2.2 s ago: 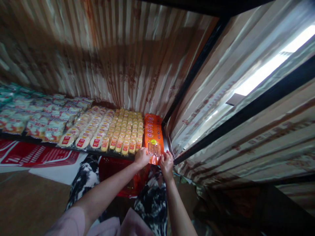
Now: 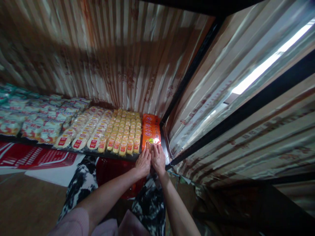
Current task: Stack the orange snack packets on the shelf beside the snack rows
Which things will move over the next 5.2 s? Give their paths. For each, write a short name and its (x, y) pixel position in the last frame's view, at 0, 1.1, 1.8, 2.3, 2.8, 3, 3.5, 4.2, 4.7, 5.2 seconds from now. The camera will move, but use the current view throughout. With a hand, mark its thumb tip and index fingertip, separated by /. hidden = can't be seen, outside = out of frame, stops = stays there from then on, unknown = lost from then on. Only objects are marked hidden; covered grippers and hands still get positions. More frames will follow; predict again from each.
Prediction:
orange snack packet: (152, 145) (147, 154) stops
orange snack packet with yellow label: hidden hidden hidden (125, 189) (126, 180) (126, 180) (126, 180) (128, 177) (127, 172) (128, 169)
left hand: (150, 163)/(151, 154) (124, 196)/(124, 193) (119, 196)/(121, 196) (122, 187)/(122, 190) (129, 169)/(127, 172) (129, 166)/(127, 169) (127, 161)/(126, 157) (125, 170)/(126, 165) (124, 166)/(126, 164) (124, 164)/(126, 161)
right hand: (153, 152)/(154, 145) (122, 192)/(124, 188) unknown

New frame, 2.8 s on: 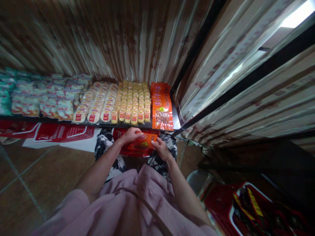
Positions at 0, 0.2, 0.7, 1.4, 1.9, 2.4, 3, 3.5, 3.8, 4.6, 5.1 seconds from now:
orange snack packet with yellow label: (142, 144) (142, 143) (142, 143) (143, 141) (142, 136) (142, 134) (148, 132) (152, 131) (154, 132) (145, 131) (148, 136)
left hand: (143, 134)/(142, 137) (144, 132)/(141, 135) (140, 128)/(139, 125) (140, 135)/(141, 132) (139, 132)/(140, 131) (139, 130)/(140, 128) (143, 137)/(141, 135) (144, 137)/(141, 126) (145, 137)/(146, 130) (149, 134)/(152, 132) (145, 130)/(149, 131)
right hand: (152, 142)/(150, 138) (150, 142)/(150, 138) (148, 145)/(146, 142) (150, 141)/(149, 140) (149, 143)/(148, 140) (147, 145)/(147, 141) (151, 142)/(151, 139) (155, 142)/(155, 139) (155, 143)/(156, 142) (145, 152)/(144, 137) (156, 143)/(159, 134)

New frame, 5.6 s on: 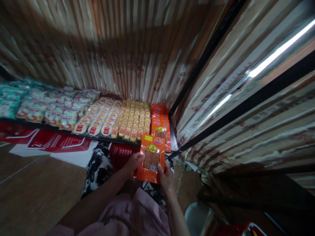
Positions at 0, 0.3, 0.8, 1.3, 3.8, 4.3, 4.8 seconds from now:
orange snack packet with yellow label: (151, 159) (153, 157) (159, 154) (161, 142) (162, 137) stops
left hand: (148, 157)/(146, 159) (151, 157)/(148, 158) (152, 154)/(154, 149) (155, 146)/(154, 139) unknown
right hand: (159, 163)/(158, 160) (164, 162)/(166, 156) (168, 160)/(165, 156) (170, 148)/(167, 143) (134, 171)/(136, 169) (135, 167)/(135, 169) unknown

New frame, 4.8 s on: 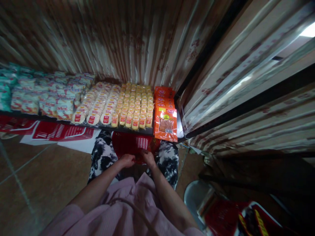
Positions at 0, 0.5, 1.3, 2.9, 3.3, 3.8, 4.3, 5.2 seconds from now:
orange snack packet: (139, 159) (137, 158) (134, 157) (148, 137) (150, 138) (152, 137) (152, 144) (144, 142)
left hand: (133, 163)/(135, 162) (131, 159)/(132, 161) (134, 147)/(134, 144) (142, 135)/(141, 134) (145, 136)/(143, 135) (143, 139)/(141, 130) (151, 145)/(156, 140) (142, 136)/(145, 135)

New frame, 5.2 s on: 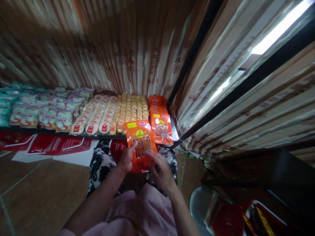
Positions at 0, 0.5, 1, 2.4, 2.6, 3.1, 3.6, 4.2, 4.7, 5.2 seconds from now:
orange snack packet: (141, 145) (147, 151) (149, 151) (163, 154) (159, 154) (160, 147) (162, 135) (161, 133) (162, 133) (164, 140)
left hand: (139, 140)/(141, 139) (144, 147)/(147, 145) (144, 143)/(149, 143) (156, 152)/(152, 146) (154, 151)/(152, 149) (154, 146)/(152, 138) (157, 136)/(157, 131) (158, 137)/(159, 134) (163, 141)/(162, 134) (164, 147)/(163, 140)
right hand: (151, 161)/(146, 152) (158, 152)/(157, 150) (160, 154)/(163, 147) (169, 153)/(163, 152) (166, 153)/(162, 152) (169, 149)/(172, 143) (170, 139)/(167, 135) (169, 136)/(166, 133) (168, 136)/(166, 133) (174, 146)/(171, 140)

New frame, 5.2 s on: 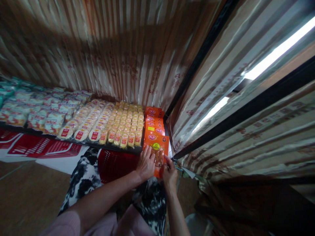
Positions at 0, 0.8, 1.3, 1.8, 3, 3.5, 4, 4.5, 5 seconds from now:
orange snack packet with yellow label: (155, 131) (155, 131) (155, 131) (155, 131) (155, 140) (156, 142) (158, 145) (165, 160) (169, 161)
orange snack packet: (156, 155) (158, 172) (156, 181) (152, 172) (144, 165) (144, 166) (146, 171) (147, 176) (150, 174)
left hand: (154, 165)/(155, 155) (154, 178)/(158, 170) (148, 187)/(154, 176) (145, 171)/(142, 158) (139, 163)/(139, 157) (137, 164)/(139, 158) (138, 166)/(140, 161) (140, 171)/(142, 165) (144, 169)/(145, 163)
right hand: (166, 164)/(164, 157) (168, 180)/(169, 171) (167, 188)/(167, 180) (163, 177)/(162, 170) (160, 155)/(163, 149) (160, 152)/(165, 147) (163, 156)/(161, 153) (169, 167)/(169, 163) (171, 167)/(171, 162)

